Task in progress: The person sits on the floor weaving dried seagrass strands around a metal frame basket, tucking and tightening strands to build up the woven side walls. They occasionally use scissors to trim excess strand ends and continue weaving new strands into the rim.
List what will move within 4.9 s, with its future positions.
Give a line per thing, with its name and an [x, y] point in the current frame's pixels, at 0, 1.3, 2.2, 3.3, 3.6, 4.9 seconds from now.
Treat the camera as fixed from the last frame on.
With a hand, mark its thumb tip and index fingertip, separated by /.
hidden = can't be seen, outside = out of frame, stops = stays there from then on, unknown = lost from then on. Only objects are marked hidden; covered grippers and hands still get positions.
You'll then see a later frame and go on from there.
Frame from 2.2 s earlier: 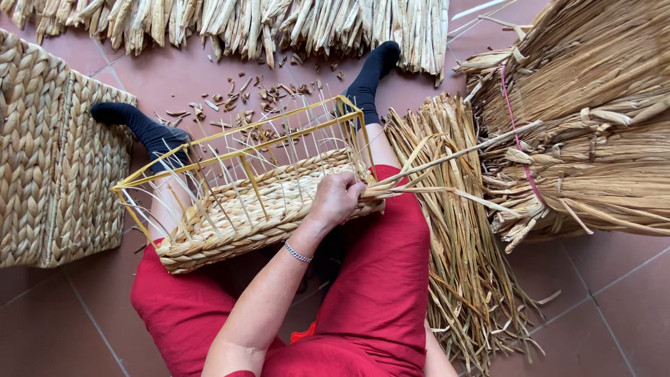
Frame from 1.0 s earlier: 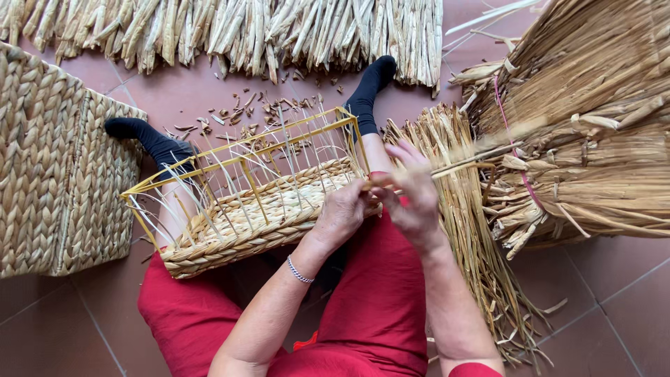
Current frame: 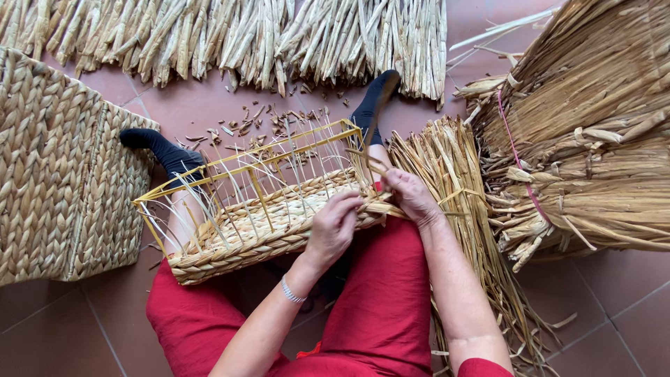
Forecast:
dark metal scissors: hidden hidden hidden [432, 337] [459, 316] [387, 248]
left hand: [353, 209]/[359, 200] [323, 255]/[319, 221] [345, 181]/[345, 177] [356, 173]/[363, 164] [375, 183]/[377, 173] [393, 170]/[393, 166]
right hand: [389, 171]/[383, 178] [471, 187]/[465, 187] [433, 303]/[433, 299] [424, 321]/[433, 308] [450, 319]/[457, 292] [371, 236]/[379, 225]

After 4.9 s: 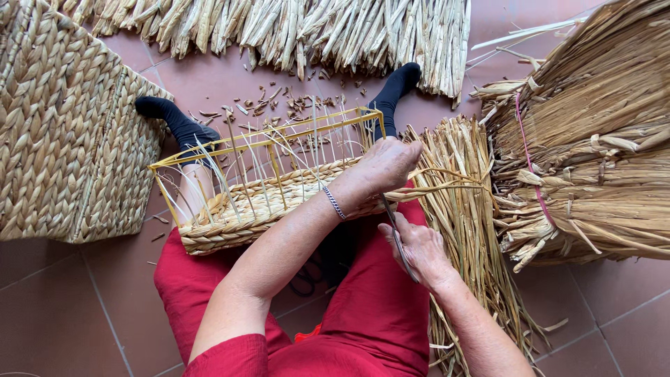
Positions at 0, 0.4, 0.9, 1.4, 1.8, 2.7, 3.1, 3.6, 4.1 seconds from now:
dark metal scissors: [398, 239] [402, 235] [399, 240] [363, 239] [335, 251] [272, 259] [245, 261] [235, 305] [279, 293]
short thin pale strip: hidden hidden [341, 199] [304, 233] [282, 254] [164, 269] [162, 281] stops
left hand: [410, 164]/[411, 160] [403, 154]/[401, 149] [342, 196]/[347, 188] [331, 212]/[338, 213] [296, 253]/[299, 243] [160, 270]/[170, 267] [146, 273]/[149, 266] [251, 289]/[264, 290] [292, 290]/[297, 300]
right hand: [384, 226]/[391, 216] [389, 223]/[398, 227] [402, 253]/[391, 222] [390, 249]/[364, 217] [342, 259]/[341, 230] [297, 269]/[290, 244] [279, 266]/[273, 245] [282, 299]/[271, 279] [301, 288]/[306, 297]

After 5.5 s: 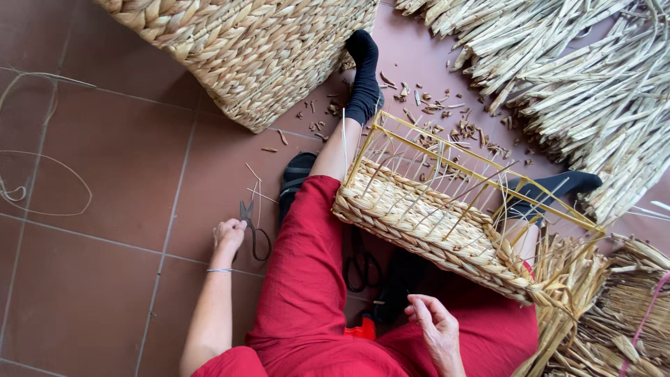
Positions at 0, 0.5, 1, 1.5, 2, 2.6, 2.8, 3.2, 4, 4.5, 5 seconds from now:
partly woven basket with yellow metal frame: [450, 209] [450, 209] [450, 209] [413, 213] [417, 216] [407, 208] [428, 198] [525, 224] [493, 243] [505, 251] [501, 250]
dark metal scissors: [250, 227] [243, 236] [251, 252] stops
left hand: [250, 213]/[243, 217] [251, 220]/[228, 206] [426, 312]/[445, 313] [493, 278]/[508, 264] [497, 281]/[513, 269] [512, 289]/[505, 280] [541, 274]/[539, 268] [469, 241]/[477, 232] [414, 236]/[433, 227] [429, 250]/[446, 243] [434, 280]/[433, 260]
right hand: [417, 303]/[411, 297] [432, 310]/[426, 303] [540, 335]/[543, 329] [533, 313]/[540, 308] [528, 327]/[534, 316] [512, 293]/[506, 290] [529, 293]/[518, 287] [562, 327]/[574, 325] [511, 336]/[549, 342] [484, 299]/[498, 300] [488, 285]/[493, 279]

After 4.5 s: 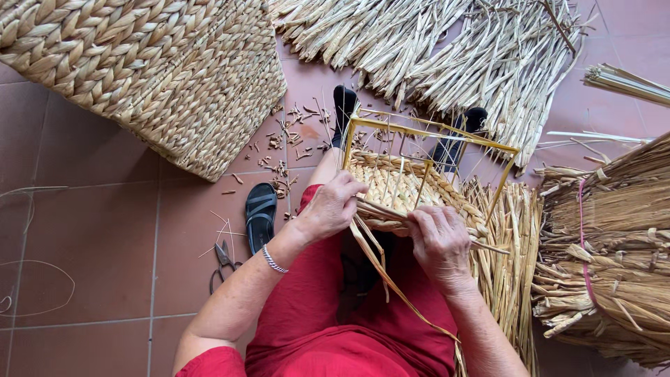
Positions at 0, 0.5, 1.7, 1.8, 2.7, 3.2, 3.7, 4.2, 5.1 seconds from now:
partly woven basket with yellow metal frame: [417, 183] [414, 184] [417, 185] [418, 187] [414, 176] [414, 164] [407, 184] [372, 196] [393, 195]
left hand: [354, 199]/[365, 189] [368, 222]/[362, 207] [364, 200]/[360, 159] [365, 198]/[371, 179] [389, 223]/[377, 207] [375, 201]/[369, 196] [366, 187]/[364, 180] [335, 217]/[337, 205] [349, 215]/[351, 208]
right hand: [407, 220]/[412, 213] [405, 207]/[408, 202] [371, 236]/[392, 229] [361, 251]/[382, 240] [408, 202]/[415, 201] [382, 190]/[399, 187] [415, 216]/[430, 220] [508, 283]/[511, 284] [574, 242]/[579, 242]

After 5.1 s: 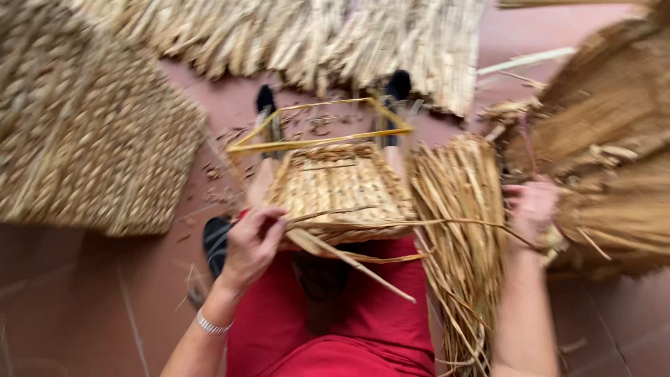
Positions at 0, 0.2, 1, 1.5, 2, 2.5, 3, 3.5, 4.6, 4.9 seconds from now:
long dried seagrass strand: [532, 188] [528, 165] [384, 220] [386, 220] [396, 234] hidden hidden hidden hidden hidden
left hand: [281, 222]/[280, 214] [286, 219]/[281, 214] [292, 239]/[292, 235] [293, 241]/[291, 236] [303, 204]/[290, 172] [323, 201]/[323, 200] [312, 242]/[320, 213] [316, 229]/[310, 206] [320, 214]/[319, 192] [316, 219]/[326, 203]
right hand: [525, 170]/[531, 168] [543, 178]/[544, 177] [313, 225]/[338, 221] [304, 216]/[317, 210] [340, 226]/[352, 226] [336, 257]/[339, 249] [329, 223]/[314, 210] [340, 216]/[346, 199] [344, 258]/[352, 233] [348, 276]/[349, 244]

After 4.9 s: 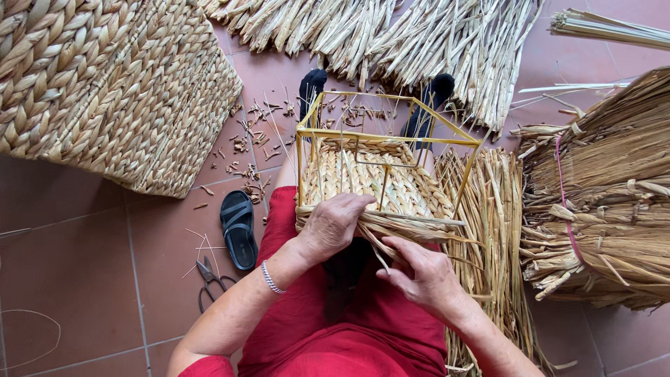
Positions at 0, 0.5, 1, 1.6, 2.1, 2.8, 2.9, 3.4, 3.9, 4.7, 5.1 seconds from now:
partly woven basket with yellow metal frame: [377, 176] [375, 176] [375, 173] [376, 174] [377, 172] [371, 173] [371, 174] [364, 171] stops
left hand: [357, 212]/[372, 198] [366, 217]/[370, 212] [367, 198]/[358, 188] [370, 207]/[377, 203] [374, 147]/[372, 142] [317, 189]/[314, 175] [291, 190]/[281, 181] [286, 190]/[284, 191] [285, 187]/[286, 195] [313, 128]/[314, 122] [372, 139]/[369, 140]
right hand: [382, 273]/[387, 242] [411, 230]/[414, 216] [398, 206]/[397, 206] [386, 196]/[382, 188] [393, 202]/[389, 176] [436, 216]/[428, 213] [415, 218]/[409, 214] [460, 224]/[447, 242] [519, 254]/[497, 269] [505, 208]/[510, 206] [420, 140]/[420, 131]

